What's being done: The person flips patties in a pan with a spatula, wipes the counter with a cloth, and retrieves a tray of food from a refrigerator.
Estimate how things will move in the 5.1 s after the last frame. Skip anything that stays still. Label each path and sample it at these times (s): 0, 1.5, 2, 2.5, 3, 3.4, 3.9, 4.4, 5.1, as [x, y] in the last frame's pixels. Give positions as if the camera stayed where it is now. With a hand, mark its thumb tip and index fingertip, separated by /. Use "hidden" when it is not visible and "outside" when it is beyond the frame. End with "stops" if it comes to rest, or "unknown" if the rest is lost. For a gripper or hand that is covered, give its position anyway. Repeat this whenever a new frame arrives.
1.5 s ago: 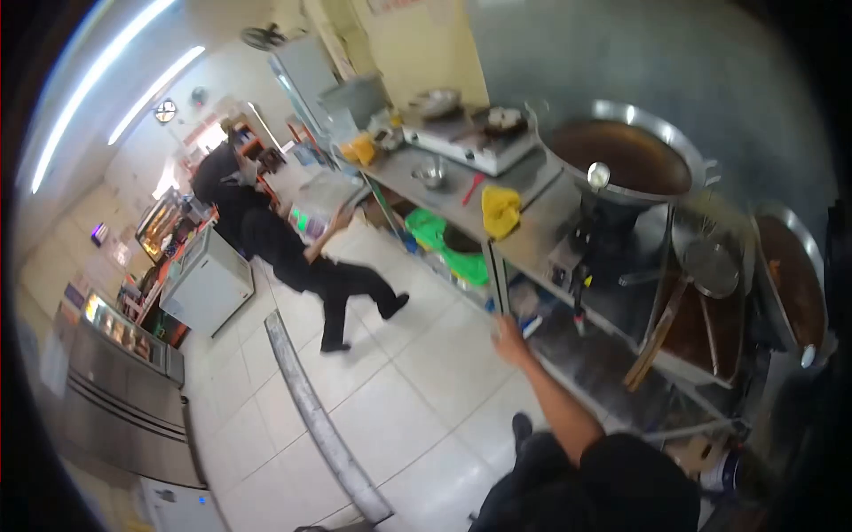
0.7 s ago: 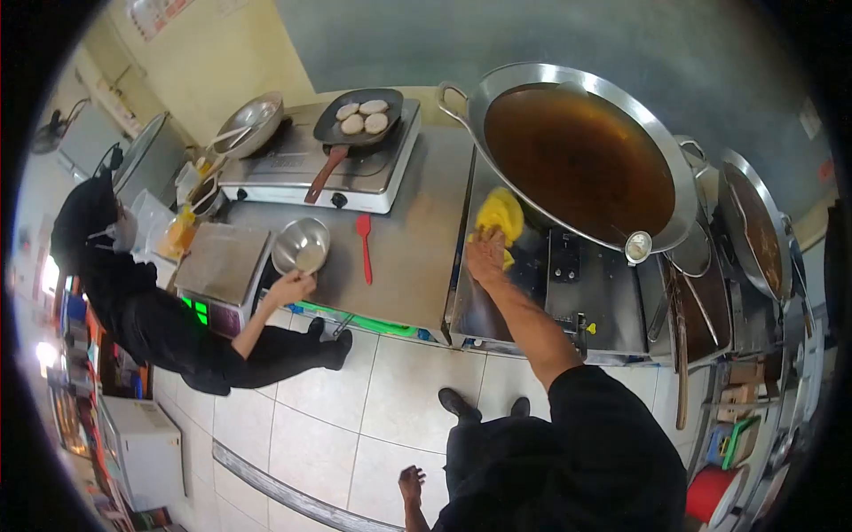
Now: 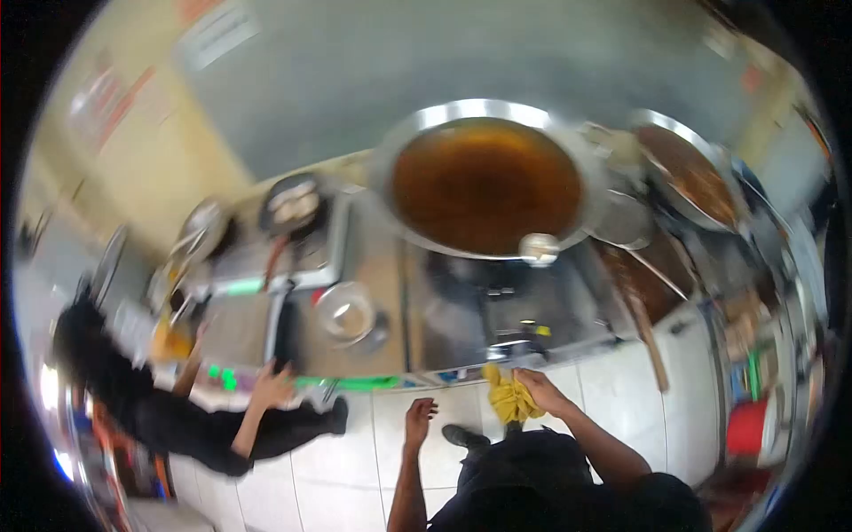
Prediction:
yellow cloth: [513, 396] [733, 251] [731, 259] [763, 273] [725, 210] [711, 197] [703, 206] [747, 243] [742, 274]
left hand: [428, 406]/[433, 404] [730, 350]/[722, 351] [815, 256]/[811, 259] [827, 277]/[825, 278] [722, 373]/[715, 377] [725, 355]/[716, 362] [731, 367]/[724, 369] [726, 399]/[721, 400] [724, 392]/[718, 393]
right hand: [518, 371]/[508, 381] [726, 247]/[731, 238] [719, 264]/[714, 263] [763, 264]/[762, 258] [716, 207]/[720, 199] [707, 205]/[702, 194] [700, 214]/[693, 206] [752, 244]/[750, 237] [751, 285]/[748, 282]

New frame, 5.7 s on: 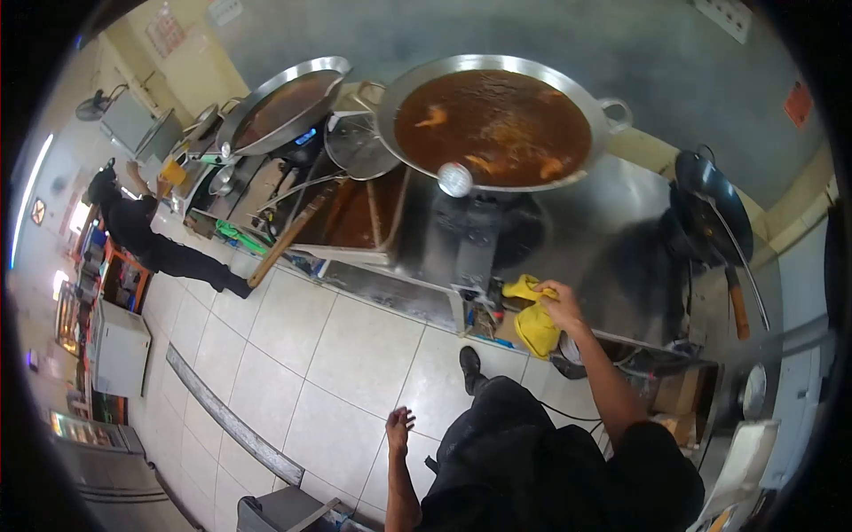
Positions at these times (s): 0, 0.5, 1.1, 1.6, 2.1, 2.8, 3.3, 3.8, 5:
yellow cloth: [534, 317] [443, 202] [424, 277] [471, 339] [591, 280] [591, 280] [591, 280] hidden hidden
left hand: [404, 410]/[406, 408] [370, 316]/[376, 316] [340, 444]/[344, 446] [324, 393]/[327, 393] [372, 447]/[374, 445] [343, 451]/[345, 451] [267, 441]/[270, 441] [255, 409]/[259, 412] [179, 440]/[185, 443]
right hand: [541, 300]/[535, 292] [428, 209]/[427, 200] [409, 299]/[395, 290] [469, 330]/[461, 316] [521, 309]/[528, 303] [227, 355]/[230, 358] [238, 234]/[239, 241] [253, 224]/[262, 227] [159, 366]/[161, 364]

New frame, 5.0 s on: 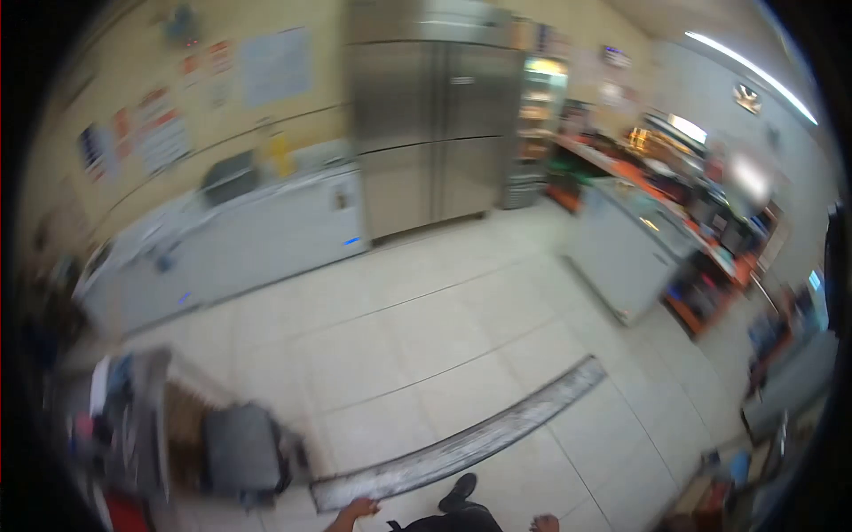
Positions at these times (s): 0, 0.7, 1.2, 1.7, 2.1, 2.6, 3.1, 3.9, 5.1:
glass display fridge door: [538, 122] [538, 122] [538, 122] [538, 122] [538, 122] [532, 105] [563, 100] [582, 118] [567, 91]
left hand: [382, 504]/[378, 501] [470, 305]/[468, 310] [513, 220]/[512, 221] [513, 189]/[512, 192] [532, 119]/[528, 118] [529, 101]/[522, 97] [546, 112]/[542, 109] [537, 93]/[537, 91] [535, 77]/[536, 73]
right hand: [533, 519]/[533, 521] [573, 345]/[573, 348] [588, 288]/[589, 293] [572, 182]/[571, 181] [570, 160]/[570, 161] [568, 137]/[567, 137] [556, 137]/[554, 139] [576, 155]/[574, 154] [550, 81]/[551, 80]

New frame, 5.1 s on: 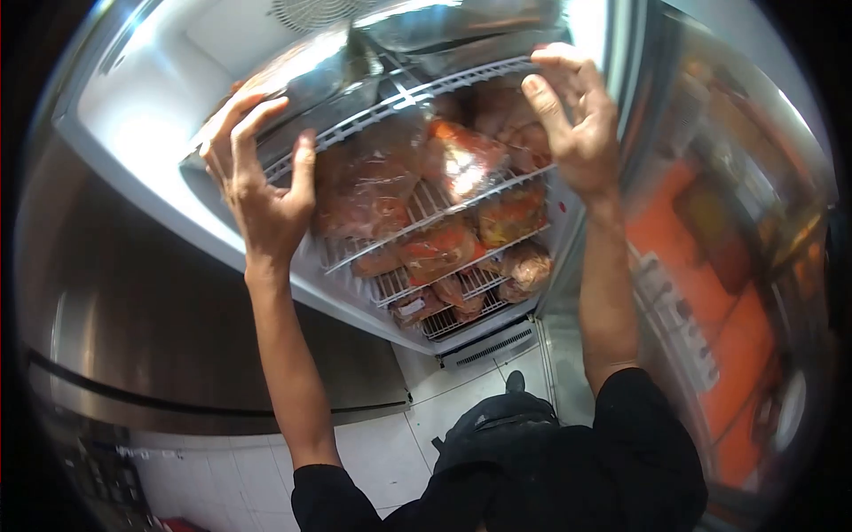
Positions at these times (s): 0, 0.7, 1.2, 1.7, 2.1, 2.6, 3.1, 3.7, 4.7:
glass display fridge door: [706, 279] [706, 366] [599, 351] [358, 372] [366, 364] [366, 364] [366, 364] hidden hidden
stainless steel upper fridge door: [152, 427] [152, 427] [152, 427] [152, 427] [152, 427] [145, 420] [158, 460] outside [269, 510]
plastic-wrapped tray of breaded food: hidden hidden hidden hidden hidden hidden [139, 485] [139, 485] [178, 435]
left hand: [305, 138]/[284, 107] [426, 457]/[430, 447] outside/[381, 525] outside outside outside outside [245, 516]/[246, 514] [256, 521]/[258, 519]

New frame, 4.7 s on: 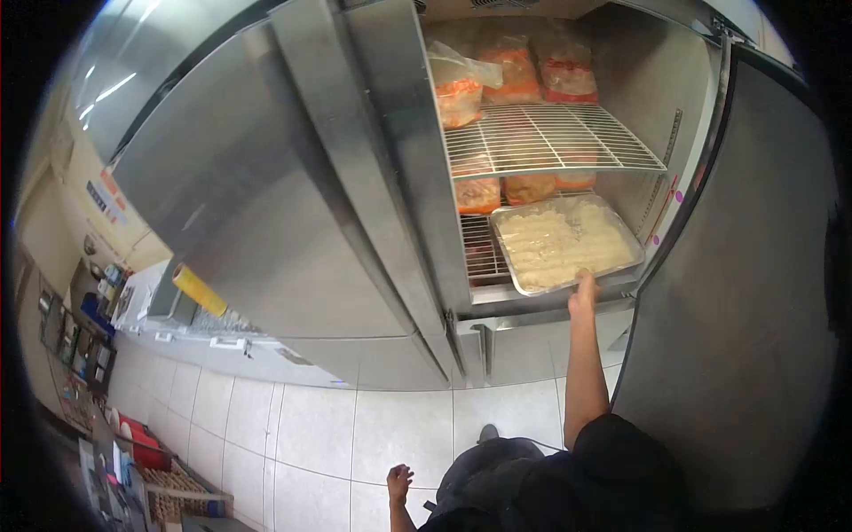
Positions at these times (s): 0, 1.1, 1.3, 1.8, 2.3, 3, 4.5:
stainless steel upper fridge door: [732, 293] outside [474, 409] [460, 299] hidden hidden hidden
plastic-wrapped tray of breaded food: [564, 242] [285, 523] [265, 519] [265, 504] outside outside hidden
left hand: [407, 469]/[406, 467] outside outside outside/[314, 530] outside outside unknown
right hand: [579, 272]/[582, 270] [364, 525]/[354, 513] [445, 470]/[430, 454] [320, 469]/[325, 458] [231, 507]/[234, 506] outside unknown

